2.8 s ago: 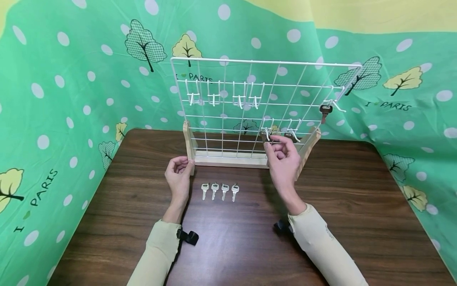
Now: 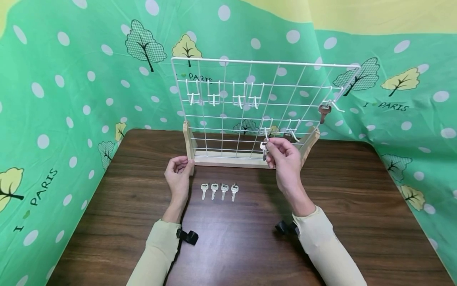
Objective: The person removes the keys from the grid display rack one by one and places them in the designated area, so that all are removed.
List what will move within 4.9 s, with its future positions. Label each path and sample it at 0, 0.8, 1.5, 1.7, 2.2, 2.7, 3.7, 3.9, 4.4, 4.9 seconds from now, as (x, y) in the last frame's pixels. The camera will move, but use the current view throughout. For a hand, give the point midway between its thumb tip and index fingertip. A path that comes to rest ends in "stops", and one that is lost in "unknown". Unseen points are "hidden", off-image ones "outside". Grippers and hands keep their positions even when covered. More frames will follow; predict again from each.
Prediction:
silver key with ring: (264, 149) (266, 150) (265, 156) (263, 161) (260, 168) (257, 174) (249, 186) (248, 187) (247, 189) (246, 190)
right hand: (274, 143) (278, 143) (276, 151) (275, 154) (272, 161) (269, 168) (259, 181) (258, 183) stops

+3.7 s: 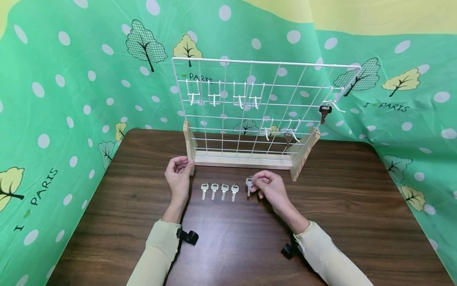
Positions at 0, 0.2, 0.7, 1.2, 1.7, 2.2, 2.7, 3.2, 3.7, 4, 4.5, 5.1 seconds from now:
right hand: (259, 181) (259, 183) (258, 185) (257, 186) (258, 188) (257, 187) (257, 187) (256, 186) (256, 186) (257, 184) (263, 173) (285, 154)

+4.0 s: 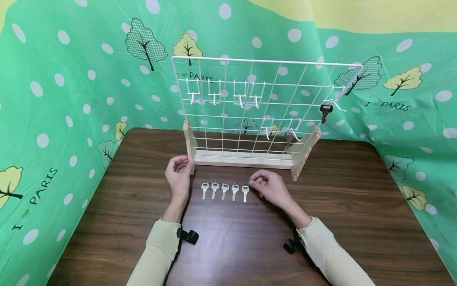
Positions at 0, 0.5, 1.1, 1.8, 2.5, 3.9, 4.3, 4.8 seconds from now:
silver key with ring: (288, 141) (288, 141) (288, 141) (288, 141) (289, 139) (292, 144) (294, 146) (297, 148)
right hand: (257, 183) (264, 172) (285, 153) (302, 138) (299, 138) (304, 138) (305, 140) (309, 140)

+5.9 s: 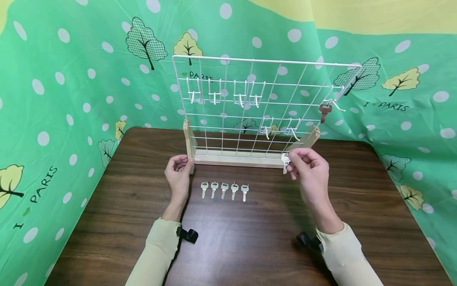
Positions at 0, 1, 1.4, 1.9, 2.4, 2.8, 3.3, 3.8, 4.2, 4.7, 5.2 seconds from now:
silver key with ring: (285, 162) (264, 180) (259, 186) (258, 187) (256, 190) stops
right hand: (298, 154) (275, 173) (270, 180) (269, 182) (267, 185) stops

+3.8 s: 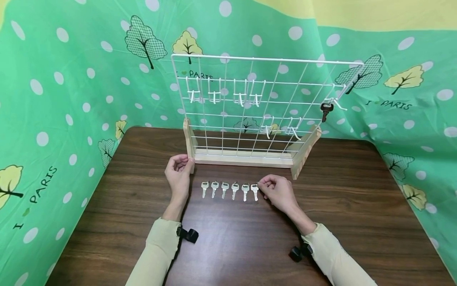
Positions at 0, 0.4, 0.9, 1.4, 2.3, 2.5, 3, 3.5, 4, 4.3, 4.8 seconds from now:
right hand: (266, 186) (267, 187) (268, 187) (267, 186) (274, 175) (278, 172) (289, 164) (299, 157) (312, 148) (320, 139) (335, 126)

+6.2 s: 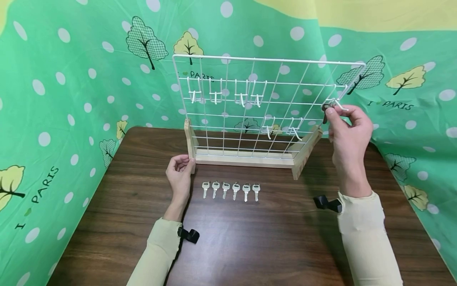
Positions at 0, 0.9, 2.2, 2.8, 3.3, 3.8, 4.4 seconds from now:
silver key with ring: (326, 111) (328, 119) (342, 127) (327, 148) (308, 162) (294, 172) (277, 184)
right hand: (340, 109) (342, 107) (358, 116) (342, 138) (322, 154) (306, 165) (288, 178)

